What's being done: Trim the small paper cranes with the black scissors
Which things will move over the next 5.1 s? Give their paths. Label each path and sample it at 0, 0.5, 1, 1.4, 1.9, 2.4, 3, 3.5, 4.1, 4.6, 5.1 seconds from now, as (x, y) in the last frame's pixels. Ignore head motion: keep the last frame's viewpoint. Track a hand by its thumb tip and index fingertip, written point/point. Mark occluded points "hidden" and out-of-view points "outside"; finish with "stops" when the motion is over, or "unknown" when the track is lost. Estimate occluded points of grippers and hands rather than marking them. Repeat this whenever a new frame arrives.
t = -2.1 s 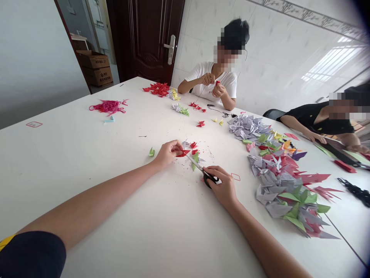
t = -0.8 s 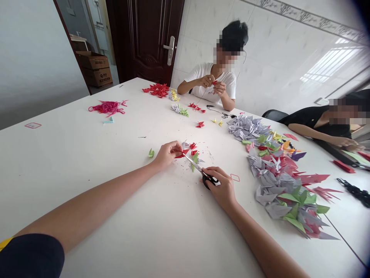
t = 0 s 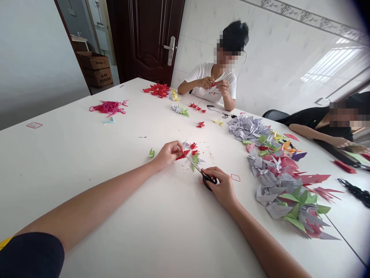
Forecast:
right hand: (208, 181)/(201, 174) (207, 180)/(202, 173) (206, 178)/(202, 172) (206, 179)/(201, 173) (204, 181)/(200, 174) (207, 178)/(203, 171) (205, 179)/(202, 172) (206, 181)/(201, 174) (203, 181)/(200, 174) (200, 181)/(199, 175) (200, 181)/(199, 176)

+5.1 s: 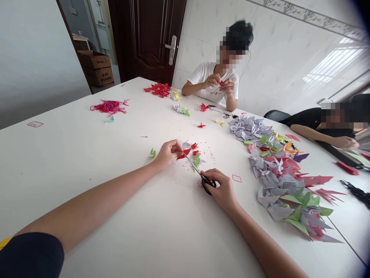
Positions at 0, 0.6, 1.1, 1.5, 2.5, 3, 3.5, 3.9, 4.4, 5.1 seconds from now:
black-handled scissors: (201, 174) (202, 174) (204, 172) (204, 172) (211, 165) (213, 165) (217, 163) (220, 162) (217, 162) (208, 167)
small red paper crane: (184, 154) (184, 153) (183, 152) (182, 152) (195, 133) (201, 120) stops
small red paper crane: (194, 146) (194, 146) (194, 146) (194, 146) (194, 146) (194, 146) (195, 145) (197, 144) (192, 148) (184, 154)
left hand: (185, 154)/(180, 152) (186, 153)/(179, 151) (187, 152)/(185, 151) (185, 151)/(189, 149) (198, 134)/(196, 130) (190, 139)/(193, 136) (197, 149)/(196, 149) (194, 145)/(199, 147) (193, 147)/(192, 146) (184, 153)/(192, 151)
right hand: (201, 182)/(200, 176) (204, 182)/(202, 176) (205, 180)/(204, 174) (207, 180)/(205, 174) (209, 172)/(210, 166) (210, 170)/(211, 164) (215, 168)/(216, 161) (217, 166)/(218, 157) (213, 170)/(214, 158) (210, 176)/(207, 165)

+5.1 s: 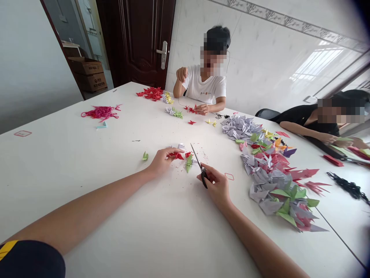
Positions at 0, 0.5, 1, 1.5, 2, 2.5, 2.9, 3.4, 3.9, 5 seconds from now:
black-handled scissors: (201, 168) (198, 171) (199, 170) (196, 172) (195, 174) stops
left hand: (177, 156)/(184, 153) (178, 154)/(183, 151) (181, 156)/(179, 154) (179, 152)/(176, 153) (182, 156)/(178, 157) (182, 158)/(177, 159) (182, 158)/(176, 159) (182, 157)/(177, 159) (183, 157)/(177, 159) (186, 159)/(180, 162)
right hand: (202, 177)/(199, 166) (198, 179)/(197, 171) (199, 178)/(198, 170) (198, 181)/(194, 172) (198, 182)/(193, 172) (197, 183)/(193, 173) (199, 182)/(193, 173) (199, 183)/(194, 173) (199, 183)/(194, 173) (196, 183)/(193, 175)

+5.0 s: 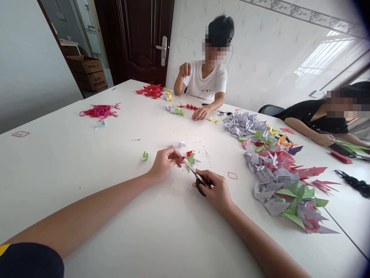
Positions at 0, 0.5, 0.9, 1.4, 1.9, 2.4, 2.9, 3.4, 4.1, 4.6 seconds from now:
small red paper crane: (180, 161) (181, 163) (182, 164) (183, 164) (183, 164) (184, 164) (175, 153) stops
left hand: (187, 158)/(181, 161) (189, 161)/(184, 163) (189, 162)/(184, 163) (190, 164)/(185, 164) (189, 164)/(186, 164) (190, 164)/(186, 164) (179, 152)/(177, 153) stops

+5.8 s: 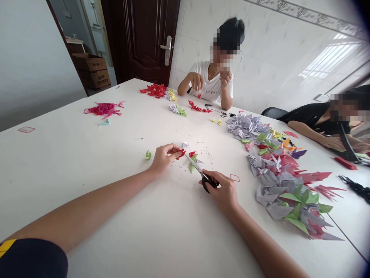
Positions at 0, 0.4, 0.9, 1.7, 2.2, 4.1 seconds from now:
black-handled scissors: (202, 173) (202, 173) (201, 174) (201, 174) (201, 174) (214, 162)
small red paper crane: (182, 154) (181, 153) (179, 154) (179, 155) (179, 154) (192, 119)
left hand: (185, 152)/(182, 153) (184, 153)/(182, 153) (182, 153)/(180, 152) (182, 153)/(181, 153) (183, 153)/(181, 153) (192, 125)/(193, 119)
right hand: (210, 182)/(202, 173) (208, 182)/(202, 173) (207, 182)/(201, 174) (207, 182)/(201, 173) (208, 182)/(200, 174) (211, 169)/(214, 164)

